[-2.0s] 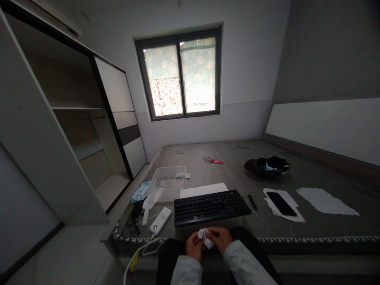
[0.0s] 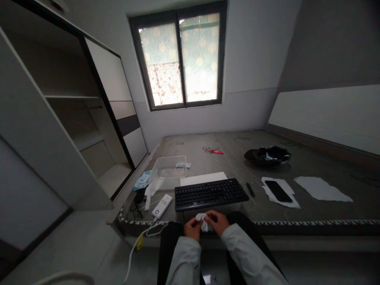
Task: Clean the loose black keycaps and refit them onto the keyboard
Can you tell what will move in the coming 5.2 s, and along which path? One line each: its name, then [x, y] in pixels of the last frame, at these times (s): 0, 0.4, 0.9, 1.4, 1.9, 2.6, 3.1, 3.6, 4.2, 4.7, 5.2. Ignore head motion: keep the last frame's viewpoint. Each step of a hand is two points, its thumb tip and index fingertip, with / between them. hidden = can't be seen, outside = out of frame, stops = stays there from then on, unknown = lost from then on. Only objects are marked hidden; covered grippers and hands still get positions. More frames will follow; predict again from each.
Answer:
black keycap: hidden [204, 215] [204, 215] [203, 213] [205, 214] [212, 206] [210, 190] stops
right hand: [205, 217]/[205, 215] [207, 217]/[203, 214] [206, 220]/[202, 214] [206, 218]/[202, 212] [207, 219]/[204, 214] [212, 207]/[213, 204] [211, 190]/[210, 189] stops

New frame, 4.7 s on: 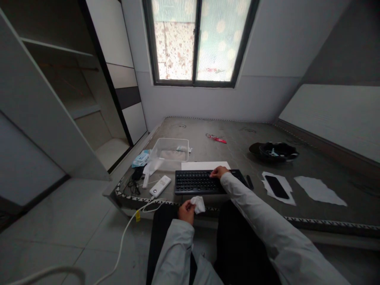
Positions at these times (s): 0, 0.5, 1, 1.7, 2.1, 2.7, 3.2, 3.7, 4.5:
right hand: [210, 177]/[212, 175] [212, 180]/[211, 177] [212, 179]/[211, 177] [212, 179]/[211, 179] [213, 182]/[210, 178] [212, 182]/[209, 178] [212, 183]/[210, 179] [212, 180]/[210, 179] [242, 178]/[242, 177]

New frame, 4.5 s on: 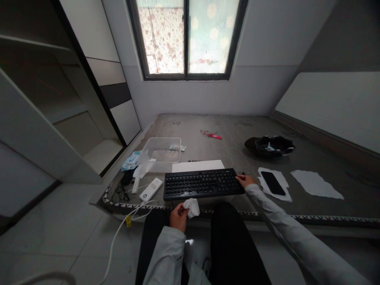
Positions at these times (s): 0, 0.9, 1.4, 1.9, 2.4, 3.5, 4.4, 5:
white cleaning wipe: [192, 207] hidden hidden hidden [198, 209] [193, 216] [192, 219] [192, 221]
black keycap: hidden hidden [211, 161] [214, 151] [213, 201] [202, 213] hidden hidden
right hand: [236, 178]/[237, 177] [219, 157]/[220, 158] [212, 160]/[212, 160] [215, 151]/[216, 151] [213, 206]/[212, 203] [199, 217]/[198, 210] [195, 221]/[193, 211] [194, 224]/[193, 213]

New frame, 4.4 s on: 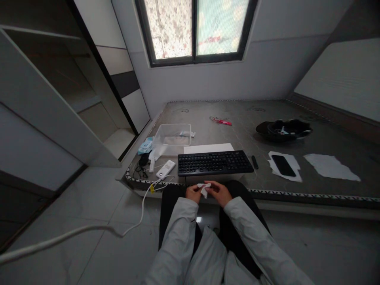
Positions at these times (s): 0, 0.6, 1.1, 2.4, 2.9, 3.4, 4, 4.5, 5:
right hand: [206, 189]/[204, 183] [206, 192]/[205, 184] [208, 189]/[207, 188] stops

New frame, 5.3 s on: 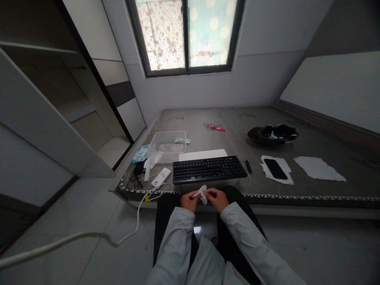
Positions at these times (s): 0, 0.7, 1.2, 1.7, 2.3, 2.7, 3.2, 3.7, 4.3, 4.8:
right hand: [204, 193]/[204, 194] [204, 194]/[204, 194] [204, 194]/[203, 193] [205, 195]/[203, 194] [209, 193]/[205, 186] [205, 195]/[203, 190] stops

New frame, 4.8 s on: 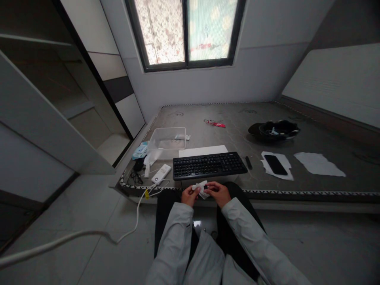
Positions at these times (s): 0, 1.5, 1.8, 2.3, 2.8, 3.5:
black keycap: [205, 187] [204, 162] [204, 162] [204, 163] [204, 164] hidden
left hand: [201, 188]/[199, 188] [197, 189]/[197, 188] [197, 189]/[197, 187] [199, 188]/[198, 186] [199, 187]/[198, 187] [192, 182]/[197, 182]
right hand: [204, 191]/[205, 186] [204, 162]/[205, 161] [204, 162]/[205, 162] [204, 162]/[207, 162] [205, 163]/[208, 162] [207, 185]/[206, 183]

